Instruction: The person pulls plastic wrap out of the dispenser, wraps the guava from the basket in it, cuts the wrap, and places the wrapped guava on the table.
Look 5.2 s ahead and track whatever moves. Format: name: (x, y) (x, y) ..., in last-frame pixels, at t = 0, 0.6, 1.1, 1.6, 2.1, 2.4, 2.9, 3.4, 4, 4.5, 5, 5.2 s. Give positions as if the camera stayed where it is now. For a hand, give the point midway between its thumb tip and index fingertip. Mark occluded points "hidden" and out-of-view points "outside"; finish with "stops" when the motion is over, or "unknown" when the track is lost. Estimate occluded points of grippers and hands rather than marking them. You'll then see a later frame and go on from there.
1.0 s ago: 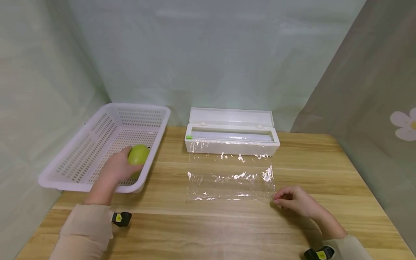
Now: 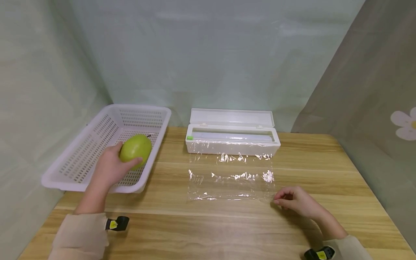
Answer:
green guava: (136, 150) (135, 146) (138, 141) (143, 142) (150, 143) (155, 144) (165, 146) (176, 150) (187, 155) (196, 160) (205, 163) (208, 164)
left hand: (123, 150) (124, 143) (128, 141) (131, 145) (139, 145) (144, 145) (153, 148) (165, 150) (175, 155) (186, 159) (194, 162) (198, 163)

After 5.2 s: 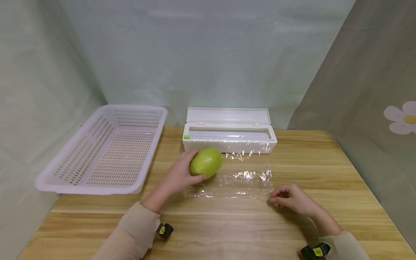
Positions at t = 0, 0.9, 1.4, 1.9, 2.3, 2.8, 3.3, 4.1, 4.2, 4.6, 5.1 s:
green guava: (206, 163) (223, 167) (228, 169) (232, 172) (233, 172) (233, 180) (232, 176) (231, 175) (231, 175) (231, 175) (228, 172)
left hand: (196, 162) (213, 167) (220, 171) (223, 173) (224, 169) (219, 169) (216, 175) (190, 200) (190, 201) (188, 198) (186, 192)
right hand: (265, 201) (264, 201) (264, 202) (264, 202) (264, 201) (263, 202) (264, 201) (265, 200) (266, 199) (267, 197) (271, 194)

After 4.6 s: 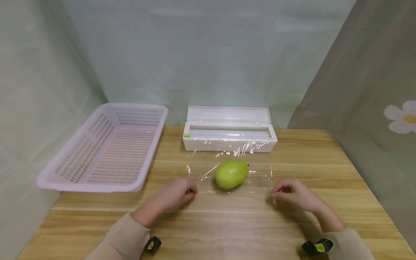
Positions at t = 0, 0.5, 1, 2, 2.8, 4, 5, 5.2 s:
green guava: (231, 174) (228, 171) (227, 164) (224, 160) (224, 156) (223, 164) (226, 162) (226, 162)
clear plastic wrap sheet: (229, 169) (230, 167) (231, 164) (233, 160) (232, 157) stops
left hand: (188, 196) (187, 191) (187, 180) (187, 160) (187, 156) (187, 157) (222, 171) (220, 171)
right hand: (267, 195) (271, 193) (272, 185) (260, 158) (257, 156) (217, 163) (219, 157) (218, 156)

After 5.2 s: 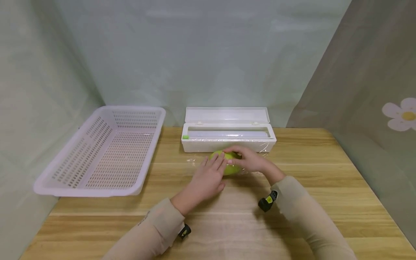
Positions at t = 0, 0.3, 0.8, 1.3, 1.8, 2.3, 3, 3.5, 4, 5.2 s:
left hand: (220, 172) (218, 169) (217, 164) (220, 163) (219, 162) (220, 158) (220, 157) (221, 156) (220, 158) (222, 164)
right hand: (218, 157) (220, 154) (220, 150) (221, 155) (222, 168) (218, 159) (222, 156) (222, 157) (221, 157) (221, 164)

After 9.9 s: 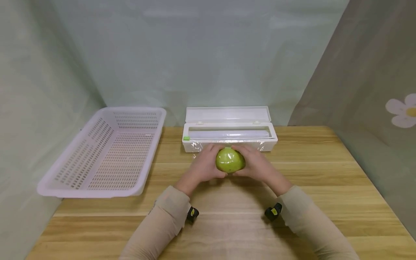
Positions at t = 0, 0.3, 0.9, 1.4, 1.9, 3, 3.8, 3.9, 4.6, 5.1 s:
green guava: (229, 160) (230, 161) (229, 165) (229, 168) (229, 171) (230, 166) (230, 164) (231, 164) (230, 170) (229, 174)
left hand: (219, 161) (219, 163) (220, 166) (220, 170) (219, 175) (220, 166) (220, 166) (220, 168) (222, 172) (221, 177)
right hand: (225, 161) (225, 163) (225, 165) (226, 169) (224, 172) (223, 167) (223, 165) (223, 166) (222, 169) (224, 170)

